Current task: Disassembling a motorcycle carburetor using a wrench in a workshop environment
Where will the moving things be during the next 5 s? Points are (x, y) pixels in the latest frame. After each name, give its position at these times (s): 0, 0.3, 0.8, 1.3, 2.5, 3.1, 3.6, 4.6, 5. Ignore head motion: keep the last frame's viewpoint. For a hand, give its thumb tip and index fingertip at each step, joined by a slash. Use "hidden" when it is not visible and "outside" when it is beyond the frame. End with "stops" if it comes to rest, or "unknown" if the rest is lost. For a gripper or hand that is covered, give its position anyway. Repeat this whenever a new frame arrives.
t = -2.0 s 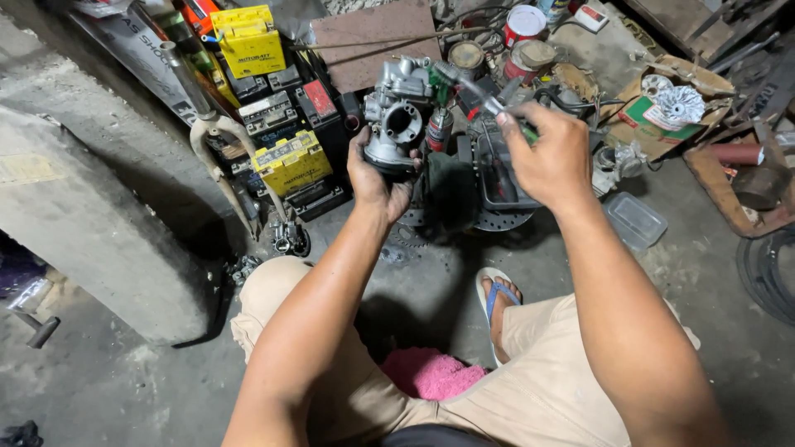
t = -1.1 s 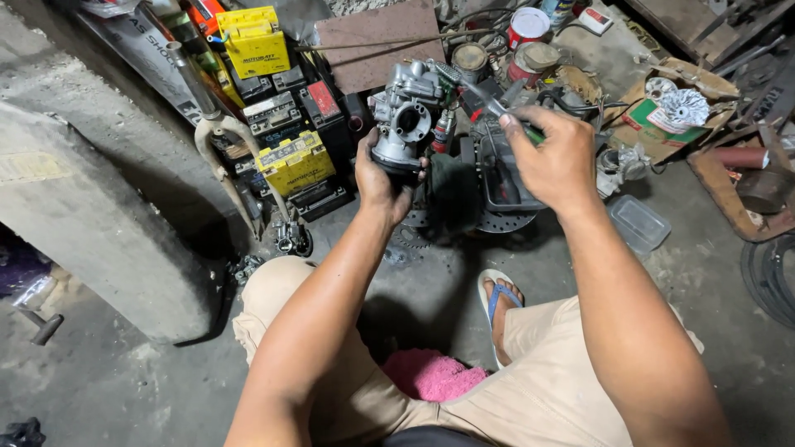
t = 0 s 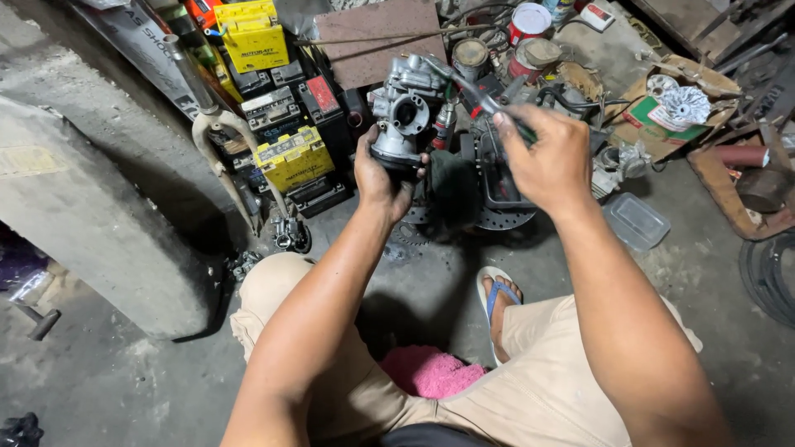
silver metal carburetor: (405, 109) (404, 108) (403, 110) (408, 101) (381, 101) (377, 103) (380, 96) stops
green-handled wire brush: (484, 99) (483, 99) (480, 112) (478, 108) (457, 121) (450, 130) (447, 128) (455, 128) (465, 145)
left hand: (372, 121)/(397, 130) (372, 122)/(395, 130) (371, 123)/(397, 127) (399, 119)/(406, 129) (381, 109)/(397, 124) (366, 105)/(390, 122) (366, 115)/(394, 113) (395, 125)/(381, 120) (406, 132)/(365, 116)
right hand: (505, 121)/(503, 119) (504, 122)/(502, 119) (499, 131)/(497, 128) (496, 125)/(495, 124) (476, 148)/(482, 140) (474, 155)/(475, 146) (469, 151)/(474, 141) (477, 149)/(481, 130) (467, 159)/(486, 148)

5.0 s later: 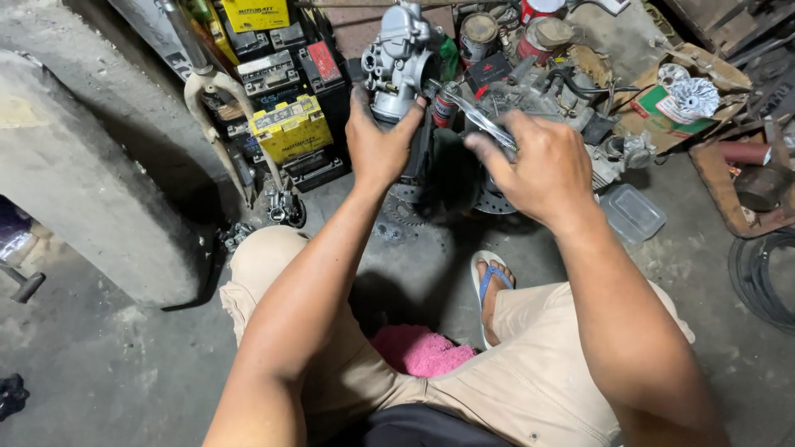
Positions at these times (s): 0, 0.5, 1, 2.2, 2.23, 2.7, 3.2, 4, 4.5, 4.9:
silver metal carburetor: (397, 63) (412, 67) (410, 65) (416, 64) (415, 63) (410, 63) (419, 68) (417, 82) (431, 73) (445, 90)
green-handled wire brush: (482, 120) (494, 102) (495, 125) (494, 105) (493, 105) (484, 119) (487, 110) (501, 96) (478, 72) (491, 79)
left hand: (419, 104)/(376, 85) (426, 110)/(374, 70) (424, 108)/(373, 71) (427, 107)/(371, 65) (429, 107)/(372, 64) (425, 105)/(372, 64) (427, 111)/(373, 69) (421, 122)/(373, 71) (426, 114)/(399, 49) (430, 134)/(410, 82)
right hand: (483, 136)/(504, 126) (517, 109)/(527, 111) (495, 142)/(516, 128) (514, 109)/(525, 104) (515, 109)/(526, 104) (490, 137)/(505, 125) (508, 112)/(514, 115) (538, 115)/(537, 101) (505, 93)/(507, 86) (511, 95)/(516, 94)

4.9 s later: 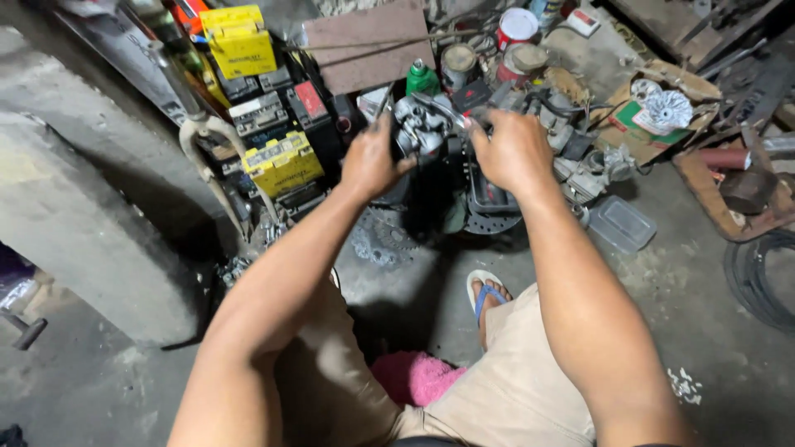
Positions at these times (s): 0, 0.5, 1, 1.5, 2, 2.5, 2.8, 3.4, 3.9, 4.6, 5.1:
silver metal carburetor: (419, 127) (428, 131) (420, 124) (416, 123) (414, 123) (415, 114) (417, 111) (416, 100) (418, 100) (418, 106) (418, 106)
green-handled wire brush: (456, 117) (459, 116) (443, 112) (439, 122) (445, 118) (452, 112) (451, 114) (466, 106) (475, 106) (486, 100) (482, 101)
left hand: (409, 167)/(386, 122) (425, 170)/(397, 127) (419, 162)/(389, 117) (413, 156)/(382, 109) (414, 151)/(386, 105) (393, 136)/(404, 105) (391, 132)/(402, 100) (389, 125)/(400, 94) (387, 123)/(399, 96) (388, 123)/(396, 97) (391, 123)/(393, 98)
right hand: (474, 130)/(480, 127) (472, 132)/(479, 132) (461, 128)/(467, 128) (458, 136)/(468, 124) (461, 130)/(472, 121) (473, 122)/(479, 112) (471, 126)/(479, 116) (488, 115)/(498, 110) (495, 112)/(503, 104) (504, 106)/(511, 93) (502, 109)/(506, 100)

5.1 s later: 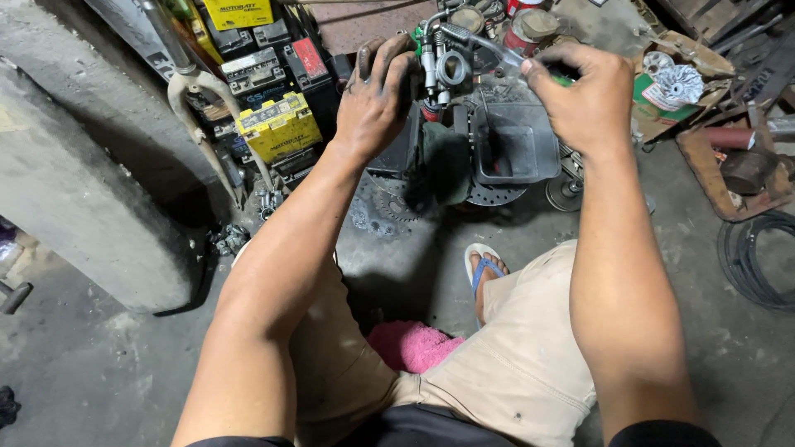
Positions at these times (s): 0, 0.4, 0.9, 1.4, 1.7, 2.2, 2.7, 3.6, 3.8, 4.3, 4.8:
silver metal carburetor: (439, 63) (438, 58) (437, 57) (442, 59) (416, 48) (416, 42) (410, 40) (421, 45) (425, 45) (437, 56) (429, 48)
green-handled wire brush: (512, 58) (524, 46) (520, 46) (517, 50) (510, 62) (510, 42) (498, 53) (516, 44) stops
left hand: (407, 81)/(411, 52) (405, 81)/(406, 51) (406, 85)/(402, 50) (408, 81)/(408, 50) (394, 74)/(383, 45) (393, 78)/(377, 38) (390, 74)/(368, 35) (393, 69)/(386, 38) (397, 71)/(390, 45) (403, 71)/(401, 49) (399, 67)/(390, 41)

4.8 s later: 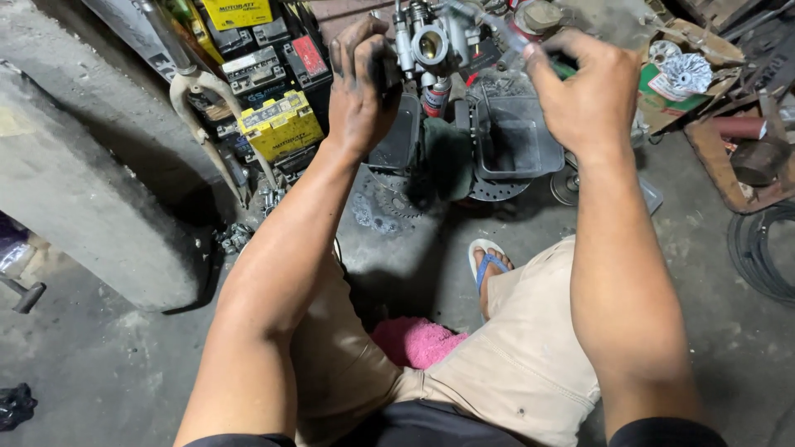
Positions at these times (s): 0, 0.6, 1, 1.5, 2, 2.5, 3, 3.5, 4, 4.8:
silver metal carburetor: (425, 43) (408, 39) (405, 36) (369, 33) (364, 36) (381, 40) (401, 38) (394, 49) (401, 50) (400, 51)
green-handled wire brush: (515, 40) (505, 51) (491, 41) (500, 33) (495, 29) (505, 27) (516, 21) (487, 48) (481, 41) (513, 25)
left hand: (395, 64)/(385, 38) (383, 60)/(372, 35) (383, 64)/(362, 33) (369, 65)/(313, 23) (376, 66)/(340, 47) (363, 55)/(370, 56) (379, 65)/(365, 54) (382, 66)/(362, 60) (388, 68)/(365, 60) (359, 59)/(371, 67)
right hand: (536, 53)/(544, 43) (525, 62)/(540, 55) (512, 58)/(521, 46) (520, 53)/(528, 47) (510, 49)/(517, 39) (518, 45)/(523, 32) (522, 40)/(529, 27) (504, 66)/(517, 49) (498, 63)/(509, 47) (520, 43)/(521, 32)

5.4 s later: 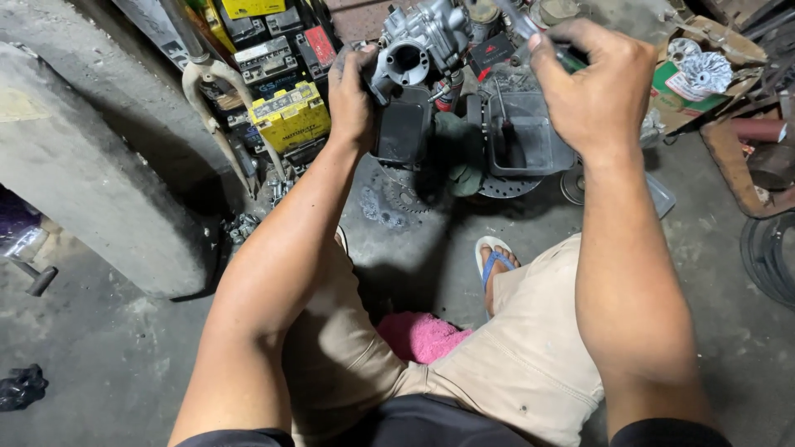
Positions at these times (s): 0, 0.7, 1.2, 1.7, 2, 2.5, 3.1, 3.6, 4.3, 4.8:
silver metal carburetor: (414, 52) (403, 43) (385, 45) (384, 46) (389, 49) (386, 44) (376, 45) (373, 47) (382, 49) (383, 47)
green-handled wire brush: (523, 25) (529, 21) (506, 31) (515, 26) (490, 36) (511, 33) (518, 29) (485, 45) (480, 47) (488, 44)
left hand: (362, 53)/(373, 58) (347, 49)/(370, 46) (339, 50)/(362, 42) (339, 50)/(362, 48) (344, 53)/(367, 46) (344, 52)/(365, 47) (339, 52)/(362, 49) (337, 51)/(370, 49) (350, 51)/(395, 54) (350, 52)/(395, 53)
right hand: (539, 45)/(549, 30) (541, 40)/(548, 32) (525, 48)/(532, 33) (524, 44)/(528, 36) (504, 55)/(507, 44) (523, 51)/(527, 38) (532, 48)/(537, 33) (504, 61)/(509, 44) (495, 66)/(496, 48) (501, 64)/(500, 50)

